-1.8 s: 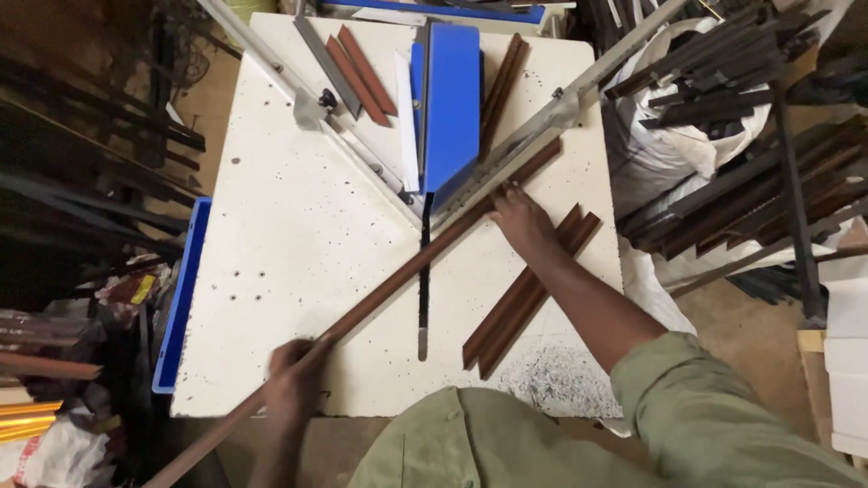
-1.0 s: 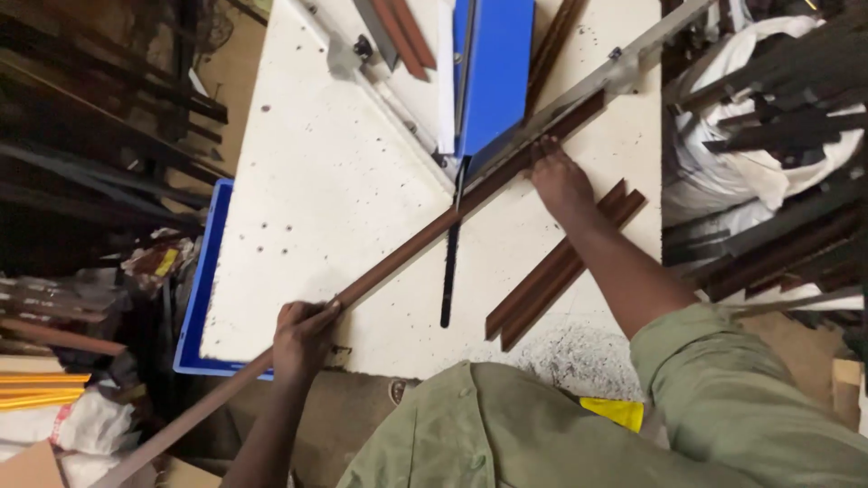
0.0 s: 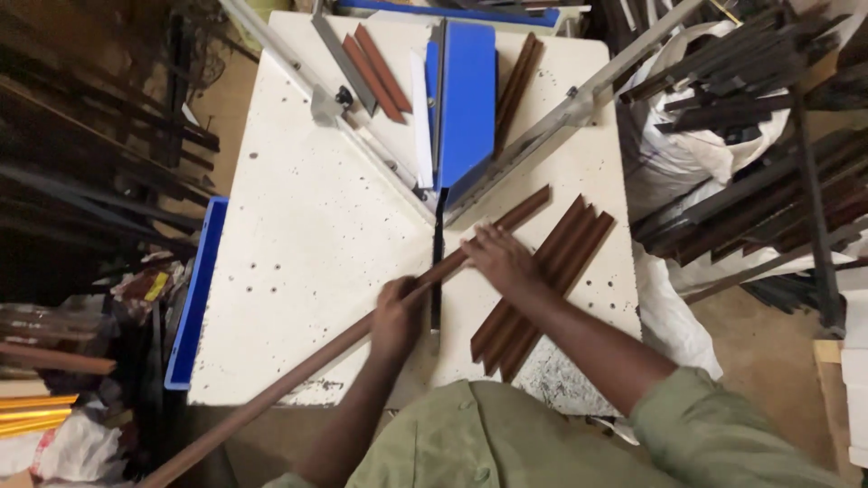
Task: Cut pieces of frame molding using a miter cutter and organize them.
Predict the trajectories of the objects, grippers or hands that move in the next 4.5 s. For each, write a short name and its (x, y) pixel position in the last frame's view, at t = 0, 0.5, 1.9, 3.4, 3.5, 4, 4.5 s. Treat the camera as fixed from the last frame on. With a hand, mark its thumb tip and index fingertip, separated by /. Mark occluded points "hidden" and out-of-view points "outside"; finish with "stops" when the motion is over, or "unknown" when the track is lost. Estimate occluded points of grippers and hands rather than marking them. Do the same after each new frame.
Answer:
long brown molding strip: (353, 333) (392, 285) (366, 331) (273, 362) (276, 363) (383, 313) (380, 283)
brown molding piece: hidden hidden hidden (519, 210) (529, 233) (539, 249) (539, 249)
left hand: (420, 298)/(424, 285) (325, 352)/(329, 334) (429, 293)/(436, 280) (345, 317)/(351, 305) (350, 319)/(354, 309) (418, 300)/(421, 283) (335, 330)/(343, 310)
right hand: (464, 267)/(462, 240) (510, 204)/(522, 183) (465, 266)/(470, 235) (511, 230)/(508, 203) (515, 254)/(518, 228) (474, 249)/(483, 213) (497, 202)/(524, 164)

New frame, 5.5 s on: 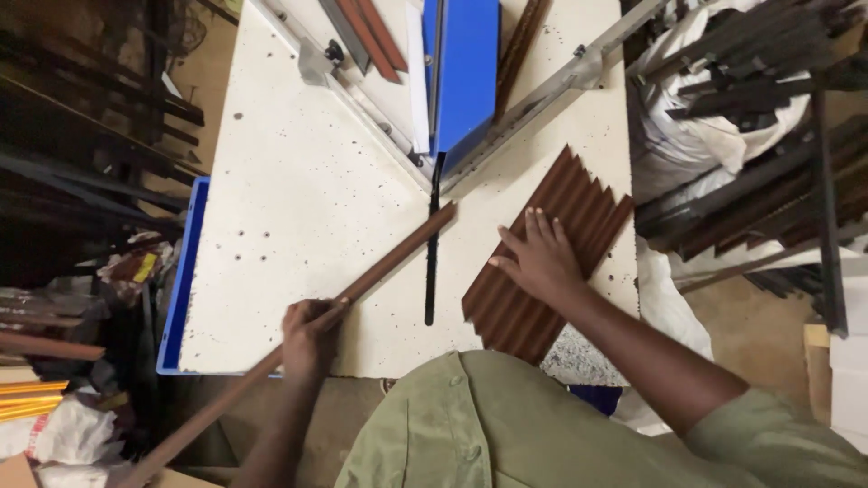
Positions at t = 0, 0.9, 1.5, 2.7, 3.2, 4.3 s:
long brown molding strip: (292, 346) (401, 258) (412, 237) (485, 183) (494, 177) (391, 207)
brown molding piece: (517, 233) (514, 257) stops
left hand: (341, 313)/(345, 301) (329, 331)/(339, 310) (346, 306)/(347, 293) (310, 307)/(289, 281) (300, 286)/(265, 263) (401, 241)/(370, 214)
right hand: (490, 260)/(497, 223) (474, 212)/(498, 169) (479, 195)/(506, 158) (474, 214)/(505, 167) (471, 203)/(515, 181) (472, 252)/(469, 228)

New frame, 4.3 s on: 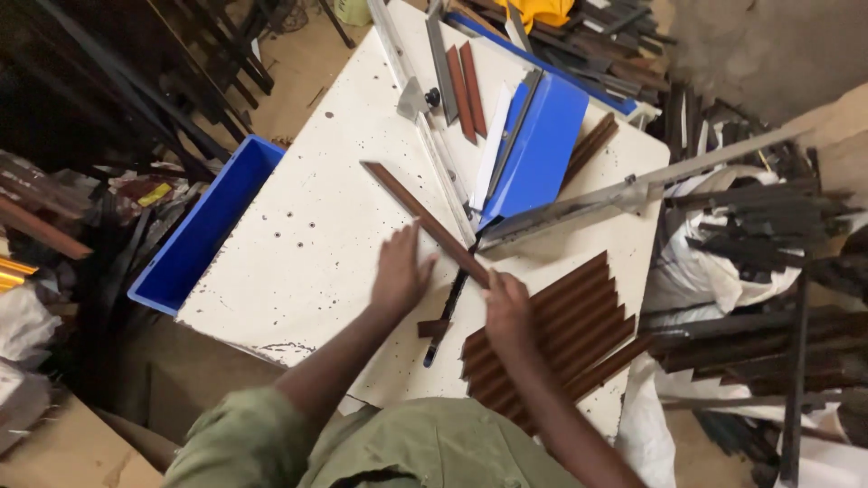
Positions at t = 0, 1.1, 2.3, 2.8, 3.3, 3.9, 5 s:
long brown molding strip: (427, 224) (445, 172) (329, 248) (329, 248) (329, 248) (298, 243) (281, 216)
brown molding piece: (537, 319) (537, 319) (537, 319) (537, 319) (537, 319) (556, 285) (458, 184)
brown molding piece: (534, 302) (534, 302) (456, 227) (451, 206) (461, 178) (326, 262) (302, 215)
left hand: (432, 258)/(412, 223) (457, 216)/(447, 157) (458, 237)/(441, 210) (448, 219)/(450, 190) (470, 221)/(459, 160) (352, 291)/(351, 261) (464, 222)/(453, 161)
right hand: (493, 293)/(497, 269) (597, 340)/(613, 314) (552, 323)/(554, 308) (593, 373)/(593, 362) (599, 349)/(598, 336) (604, 290)/(604, 278) (616, 371)/(619, 357)

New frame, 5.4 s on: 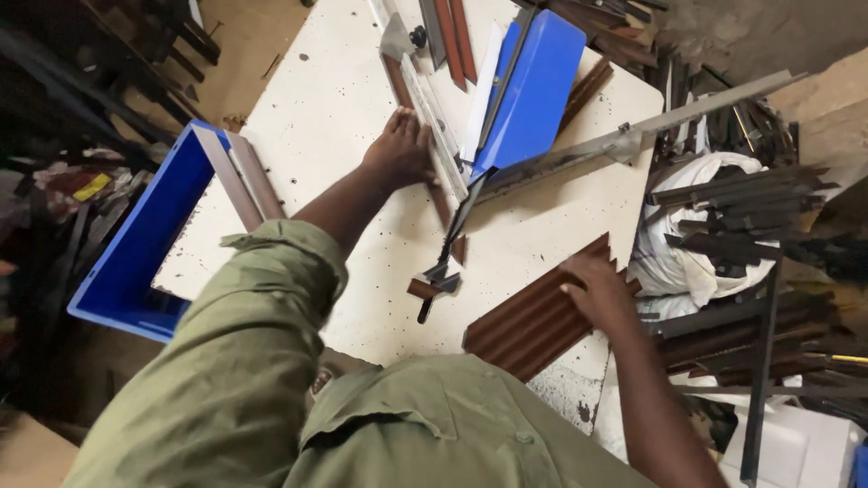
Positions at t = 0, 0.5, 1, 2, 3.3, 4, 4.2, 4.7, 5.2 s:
brown molding piece: (557, 314) (557, 314) (557, 314) (557, 314) (557, 314) (547, 349) (520, 274) (413, 229) (421, 171)
brown molding piece: (545, 304) (545, 304) (545, 304) (545, 304) (432, 180) (354, 216) (280, 241) (278, 221) (278, 221)
brown molding piece: (536, 289) (517, 294) (415, 225) (390, 176) (273, 245) stops
brown molding piece: (420, 146) (260, 262) (246, 266) stops
left hand: (436, 190)/(425, 125) (316, 288)/(312, 256) (432, 229)/(421, 196) (416, 208)/(413, 161) (442, 225)/(430, 158) (389, 259)/(381, 210) (344, 299)/(328, 252) (421, 229)/(417, 199) (434, 210)/(419, 141)
right hand: (567, 290)/(565, 268) (581, 280)/(582, 266) (540, 331)/(545, 313) (574, 308)/(570, 280) (594, 361)/(594, 346) (605, 317)/(603, 305) (576, 299)/(578, 286) (557, 369)/(556, 353) (602, 358)/(603, 344)

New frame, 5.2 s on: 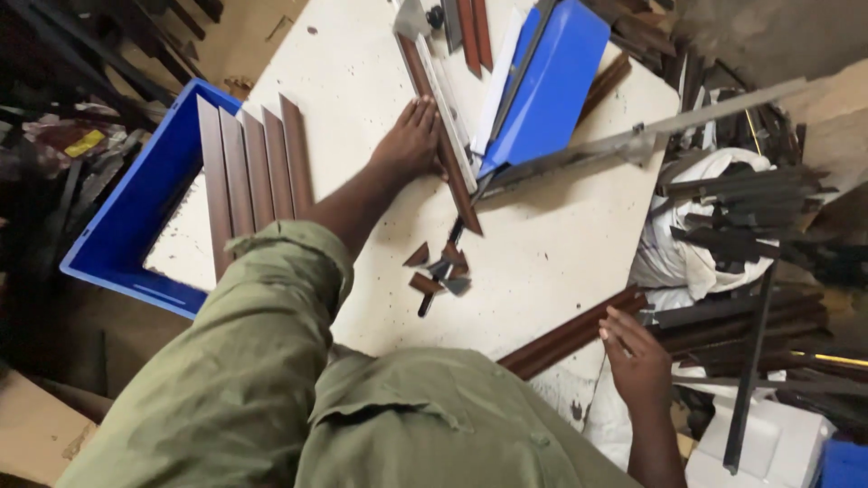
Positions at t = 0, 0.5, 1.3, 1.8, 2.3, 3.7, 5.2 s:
brown molding piece: (580, 342) (580, 342) (580, 342) (580, 342) (567, 336) (428, 131) hidden
brown molding piece: (570, 329) (558, 332) (427, 185) (441, 140) (395, 150) (318, 146) hidden
brown molding piece: (438, 136) (415, 134) (313, 149) (313, 149) (313, 149) (313, 149) hidden
left hand: (446, 180)/(436, 109) (435, 177)/(427, 127) (431, 189)/(428, 158) (445, 175)/(436, 106) (415, 183)/(412, 143) (431, 166)/(424, 97) (146, 359)/(118, 331)
right hand: (602, 332)/(603, 319) (619, 310)/(608, 291) (580, 342)/(588, 325) (621, 348)/(625, 337) (617, 320)/(606, 301) (595, 332)/(606, 318) (214, 157)/(228, 129)

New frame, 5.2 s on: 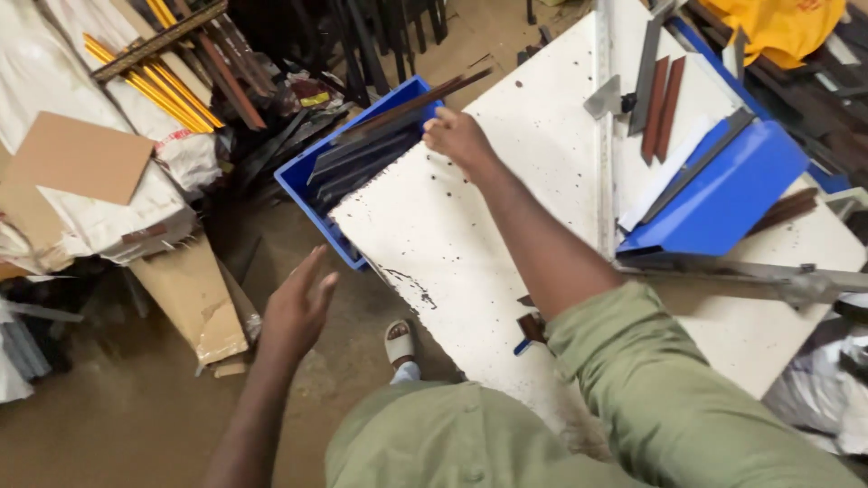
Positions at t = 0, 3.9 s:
left hand: (333, 277)/(319, 246) (207, 445)/(205, 437)

